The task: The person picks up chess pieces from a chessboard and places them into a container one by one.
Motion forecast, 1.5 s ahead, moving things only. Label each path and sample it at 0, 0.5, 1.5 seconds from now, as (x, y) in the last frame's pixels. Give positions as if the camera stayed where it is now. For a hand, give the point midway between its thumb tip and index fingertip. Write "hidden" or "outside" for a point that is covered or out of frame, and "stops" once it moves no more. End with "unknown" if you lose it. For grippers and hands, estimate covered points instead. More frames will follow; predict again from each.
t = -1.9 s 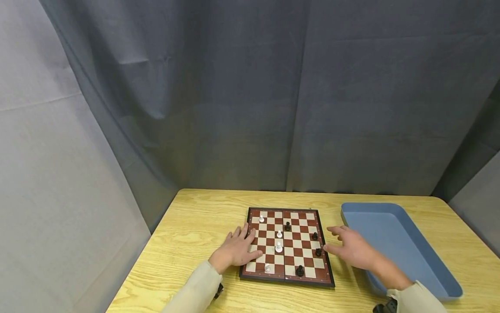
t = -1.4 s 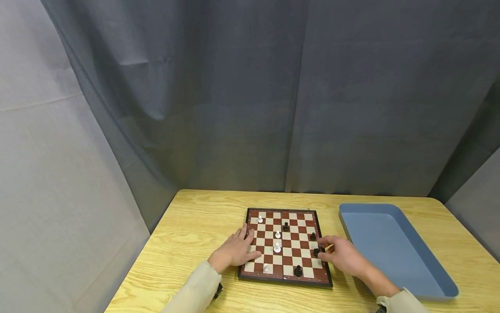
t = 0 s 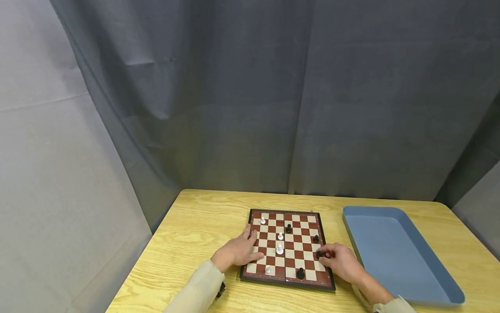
small black chess piece: (320, 255) (320, 253) (325, 236)
right hand: (322, 252) (323, 251) (327, 235)

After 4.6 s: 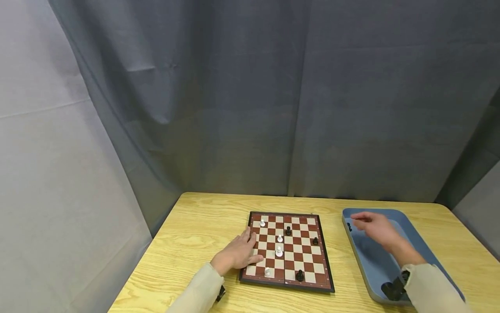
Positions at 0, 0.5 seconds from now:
right hand: (355, 217) (336, 219)

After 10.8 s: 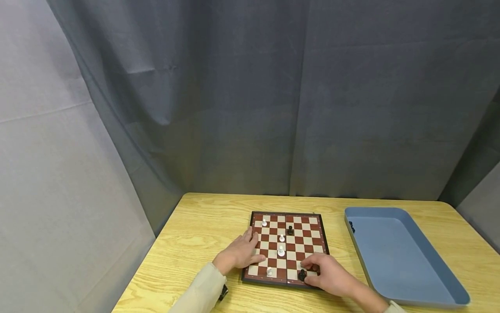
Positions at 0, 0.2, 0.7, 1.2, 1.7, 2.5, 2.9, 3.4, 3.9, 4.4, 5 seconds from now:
large black chess piece: (302, 275) (302, 275) (302, 275) (304, 272) (311, 264) (327, 247) (337, 238) (348, 231) (357, 228) (369, 229) (374, 231)
right hand: (306, 268) (305, 269) (304, 272) (306, 270) (314, 262) (328, 246) (338, 240) (348, 234) (359, 228) (370, 231) (378, 231)

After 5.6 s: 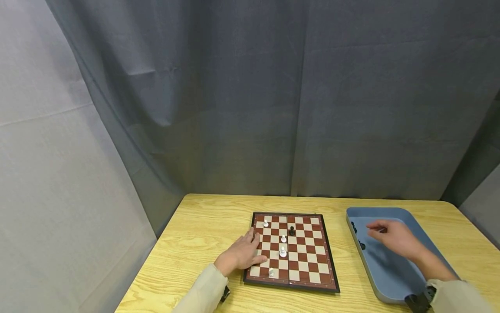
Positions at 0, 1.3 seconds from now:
right hand: (369, 228) (321, 225)

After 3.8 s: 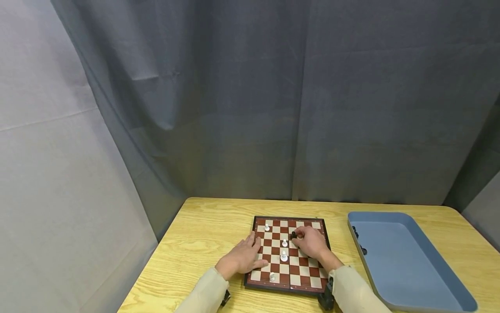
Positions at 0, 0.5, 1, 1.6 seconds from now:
black chess rook: (293, 236) (296, 238) (301, 239) (311, 236)
right hand: (299, 234) (301, 237) (306, 239) (316, 236)

